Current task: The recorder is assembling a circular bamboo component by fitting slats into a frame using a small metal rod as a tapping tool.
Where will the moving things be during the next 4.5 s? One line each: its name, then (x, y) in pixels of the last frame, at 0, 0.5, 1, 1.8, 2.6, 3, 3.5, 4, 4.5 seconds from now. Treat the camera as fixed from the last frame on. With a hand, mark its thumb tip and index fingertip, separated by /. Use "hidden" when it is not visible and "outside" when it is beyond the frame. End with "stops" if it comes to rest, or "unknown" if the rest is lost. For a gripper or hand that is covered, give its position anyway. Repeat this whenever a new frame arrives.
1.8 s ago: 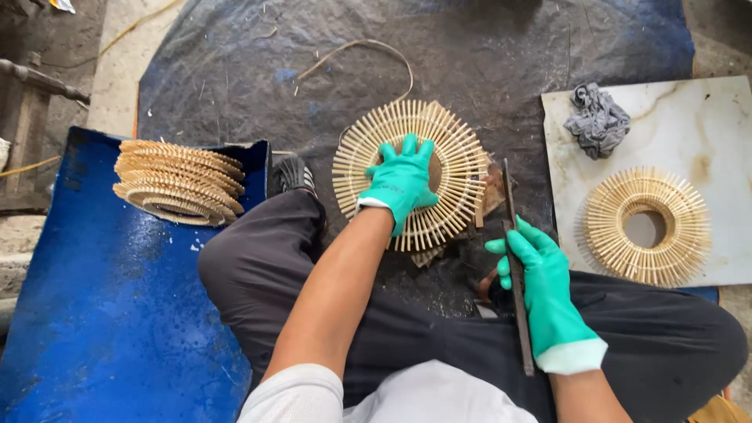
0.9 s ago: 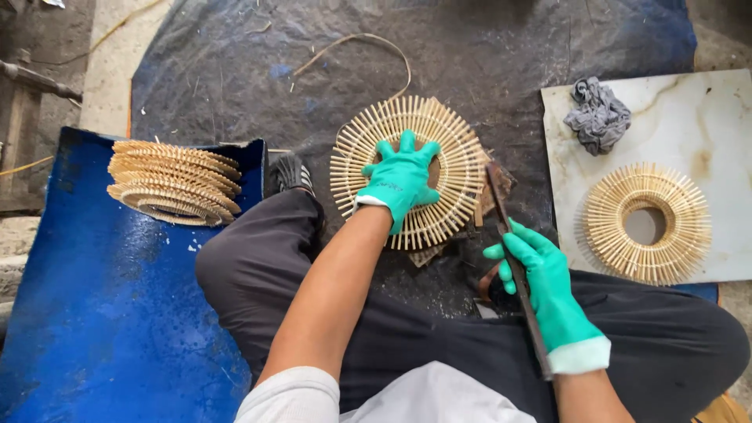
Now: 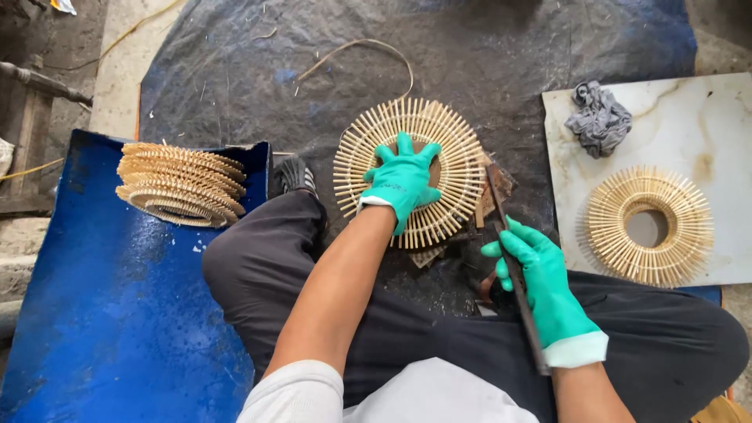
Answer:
left hand: (435, 201)/(438, 151) (430, 207)/(438, 149) (429, 202)/(440, 155) (432, 200)/(440, 147) (433, 201)/(437, 147) (430, 203)/(436, 142) (421, 209)/(438, 144) (414, 209)/(445, 148) (419, 204)/(431, 145)

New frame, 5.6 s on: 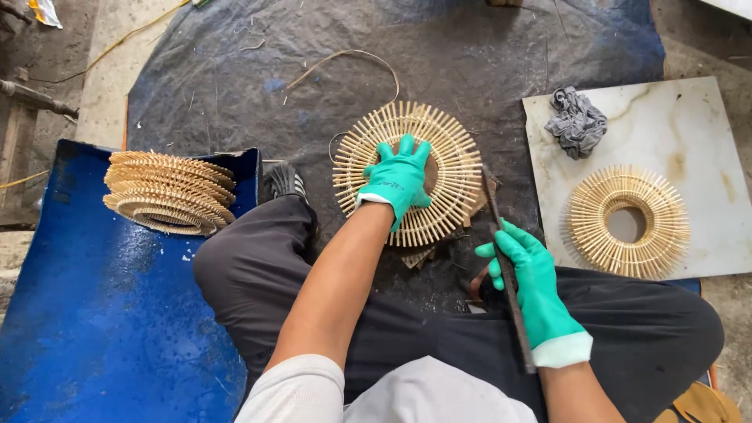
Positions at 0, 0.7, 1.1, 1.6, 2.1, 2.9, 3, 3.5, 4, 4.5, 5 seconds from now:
left hand: (423, 209)/(428, 146) (426, 206)/(438, 155) (424, 211)/(434, 148) (415, 216)/(436, 150) (424, 211)/(428, 144) (434, 202)/(410, 143) (427, 210)/(420, 144) (429, 214)/(423, 145) (420, 222)/(425, 150) stops

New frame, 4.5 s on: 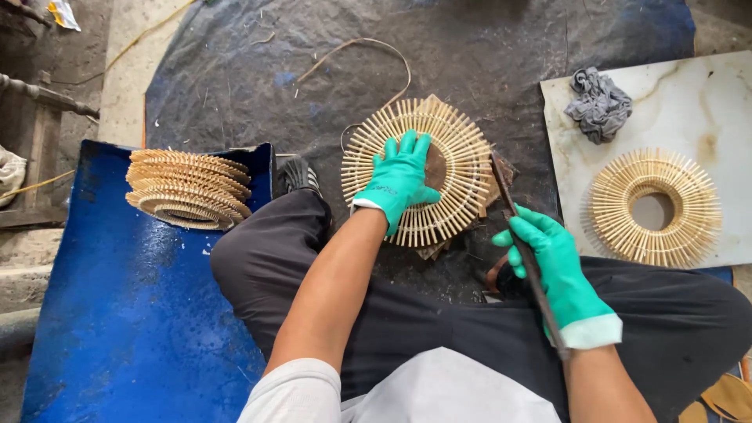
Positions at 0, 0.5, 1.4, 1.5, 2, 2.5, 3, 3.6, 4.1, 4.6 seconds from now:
dark metal rod: (528, 257) (528, 258) (527, 257) (524, 258) (519, 261) (512, 259) (518, 256) (522, 249) (523, 249) (539, 135)
left hand: (435, 203)/(428, 138) (433, 202)/(433, 141) (417, 208)/(426, 140) (425, 203)/(420, 136) (435, 180)/(397, 151) (436, 175)/(396, 162) (430, 187)/(407, 137) (412, 194)/(420, 142) (417, 195)/(393, 153) (361, 184)/(363, 177)
right hand: (515, 221)/(511, 213) (518, 217)/(515, 206) (519, 220)/(515, 208) (514, 222)/(510, 213) (512, 224)/(508, 214) (508, 222)/(503, 212) (510, 220)/(505, 211) (514, 214)/(508, 205) (513, 213)/(508, 204) (505, 159)/(511, 140)

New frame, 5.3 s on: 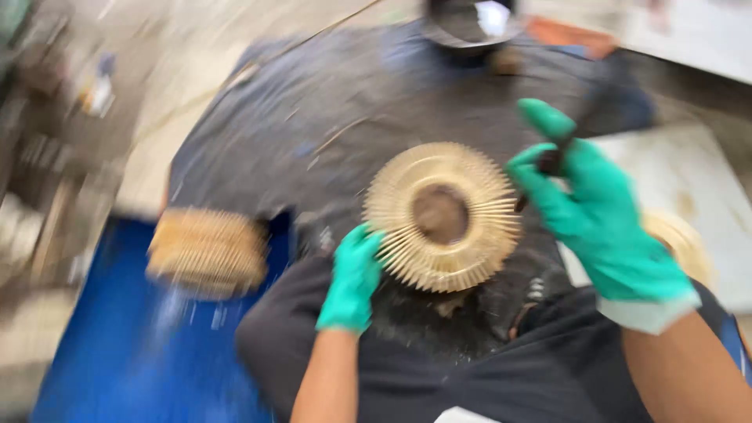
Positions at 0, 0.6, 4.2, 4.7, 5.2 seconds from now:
dark metal rod: (564, 147) (625, 67) hidden hidden hidden
spoked bamboo ring: (442, 216) outside hidden hidden hidden
spoked bamboo ring: (203, 270) hidden (208, 295) (213, 336) (208, 321)
left hand: (378, 235)/(378, 225) (553, 202)/(547, 194) (244, 281)/(203, 300) (211, 345)/(195, 351) (177, 408)/(168, 387)
right hand: (519, 178)/(527, 117) (618, 101)/(603, 104) unknown

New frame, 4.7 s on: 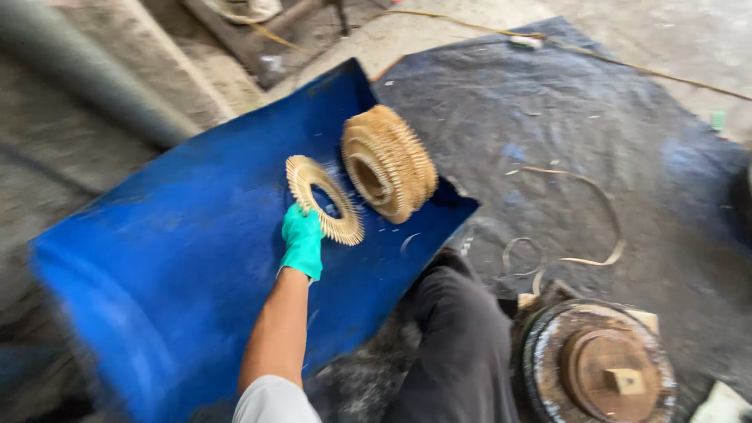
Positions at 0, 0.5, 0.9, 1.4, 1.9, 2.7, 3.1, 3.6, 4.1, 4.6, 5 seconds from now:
spoked bamboo ring: (324, 200) (373, 194) (639, 371) (669, 367) (717, 391) (750, 383) outside outside outside outside outside
left hand: (319, 204)/(305, 195) (300, 224)/(308, 204) (537, 325)/(552, 304) (589, 341)/(593, 319) (628, 358)/(638, 335) (640, 370)/(647, 343) (663, 386)/(674, 360) (646, 373)/(652, 345) (662, 385)/(674, 355) (644, 373)/(651, 345) (676, 410)/(688, 377)

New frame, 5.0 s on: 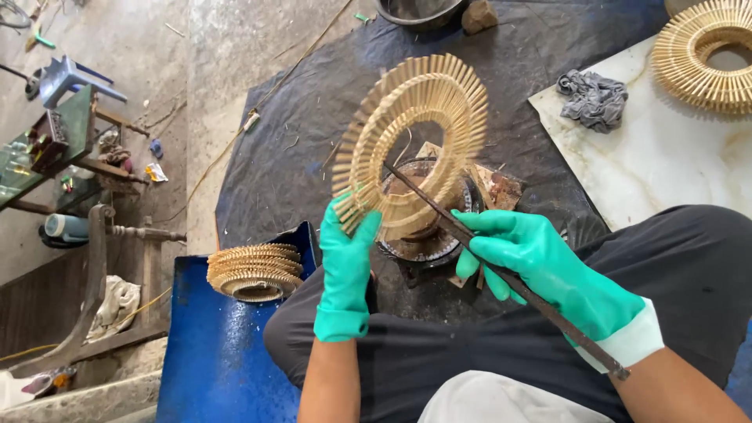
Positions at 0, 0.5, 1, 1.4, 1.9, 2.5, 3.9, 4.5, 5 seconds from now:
dark metal rod: (505, 270) (530, 294) (532, 295) (507, 273) (516, 284) (527, 300) (542, 305) (524, 276) (539, 297)
left hand: (371, 211)/(359, 192) (366, 213)/(353, 199) (367, 215)/(352, 201) (383, 217)/(365, 193) (367, 212)/(355, 195) (370, 214)/(355, 198) (370, 217)/(358, 203) (391, 226)/(374, 201) (373, 223)/(361, 208)
right hand: (477, 244)/(454, 221) (475, 255)/(451, 233) (479, 252)/(458, 234) (480, 243)/(452, 225) (483, 248)/(461, 226) (485, 243)/(462, 221) (483, 240)/(462, 220) (491, 240)/(462, 223) (491, 240)/(470, 224)

